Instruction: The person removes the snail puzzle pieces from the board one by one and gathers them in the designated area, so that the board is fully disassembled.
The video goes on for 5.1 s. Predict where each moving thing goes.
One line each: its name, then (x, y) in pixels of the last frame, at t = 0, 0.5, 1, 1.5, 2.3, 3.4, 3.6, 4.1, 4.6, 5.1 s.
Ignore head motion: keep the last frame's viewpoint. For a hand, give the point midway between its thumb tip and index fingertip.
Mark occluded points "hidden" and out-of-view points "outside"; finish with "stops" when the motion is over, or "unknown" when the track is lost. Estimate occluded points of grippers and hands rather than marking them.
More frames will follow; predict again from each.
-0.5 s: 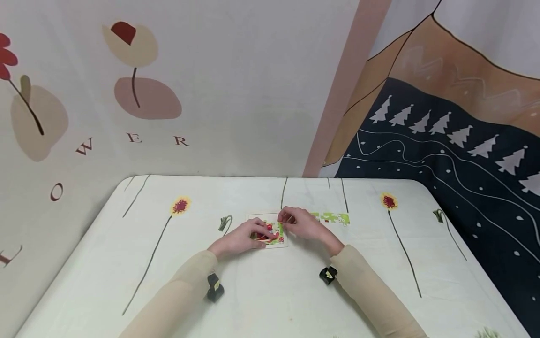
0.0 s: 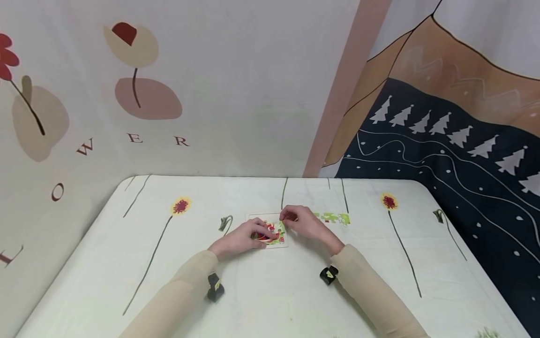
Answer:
green and white puzzle piece with red spot: (279, 226) (287, 226) (292, 223) (301, 221) (316, 223) (334, 228) (336, 229) (343, 229) stops
right hand: (274, 222) (285, 220) (290, 218) (299, 216) (314, 219) (334, 223) (336, 223) (342, 224) stops

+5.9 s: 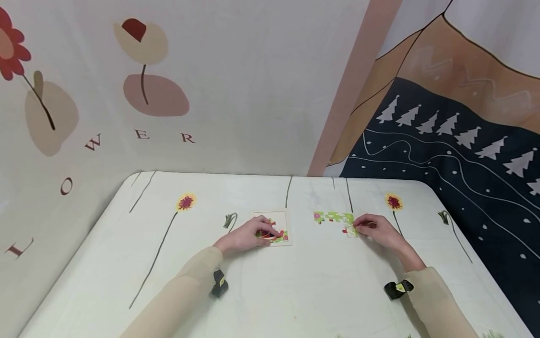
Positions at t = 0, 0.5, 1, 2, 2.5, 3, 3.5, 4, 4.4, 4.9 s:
left hand: (268, 241) (267, 241) (264, 242) (256, 239) stops
right hand: (349, 227) (346, 225) (340, 226) (321, 226) (309, 224) (296, 225) (281, 226) (269, 225) (265, 222) (263, 223)

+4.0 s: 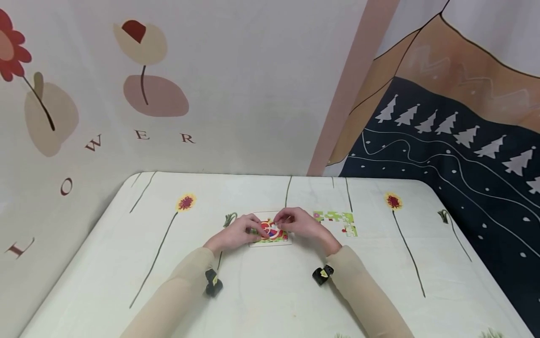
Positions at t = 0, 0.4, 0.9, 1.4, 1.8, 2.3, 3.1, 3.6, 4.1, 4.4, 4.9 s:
red, yellow and purple puzzle piece: (272, 226) (272, 226) (272, 226) (271, 226) (271, 226) (271, 225) (277, 221) (288, 221) (297, 221) (301, 221) (307, 222)
right hand: (269, 225) (265, 222) (263, 222) (263, 222) (263, 223) (263, 220) (271, 214) (283, 213) (293, 213) (296, 213) (303, 213)

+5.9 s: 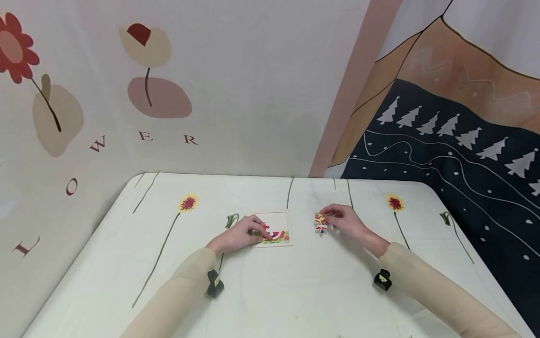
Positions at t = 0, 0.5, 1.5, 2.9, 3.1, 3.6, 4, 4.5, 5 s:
red, yellow and purple puzzle piece: (321, 223) (328, 225) (337, 228) stops
right hand: (316, 216) (324, 217) (331, 223) (332, 221) (327, 220) (307, 223) (290, 224) (273, 226) (261, 226)

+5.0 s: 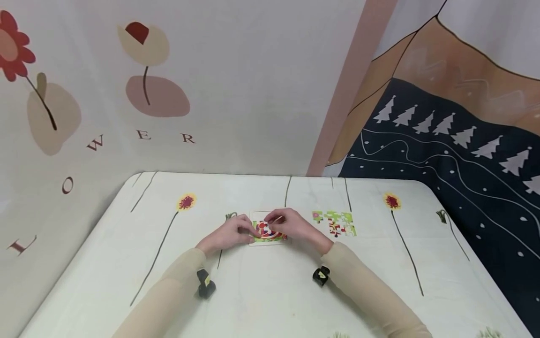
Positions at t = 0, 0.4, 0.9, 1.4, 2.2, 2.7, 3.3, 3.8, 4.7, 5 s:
red puzzle piece with green edge: (260, 226) (260, 226) (260, 226) (260, 225) (264, 224) (271, 223) (286, 223) (295, 223) (310, 226) (315, 226)
right hand: (259, 225) (256, 223) (255, 224) (254, 222) (258, 219) (266, 219) (282, 219) (291, 219) (306, 221) (310, 222)

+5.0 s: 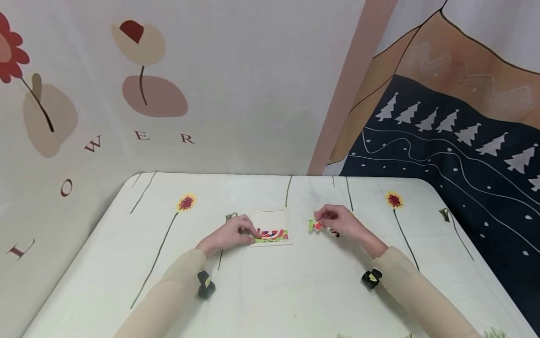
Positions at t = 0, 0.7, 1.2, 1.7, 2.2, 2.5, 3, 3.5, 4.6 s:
left hand: (250, 240) (250, 240) (250, 241) (250, 241) (250, 240) (251, 240) (258, 236) (265, 237) (264, 237)
right hand: (311, 222) (317, 223) (318, 223) (318, 223) (317, 222) (314, 223) (303, 226) (290, 228) (277, 230)

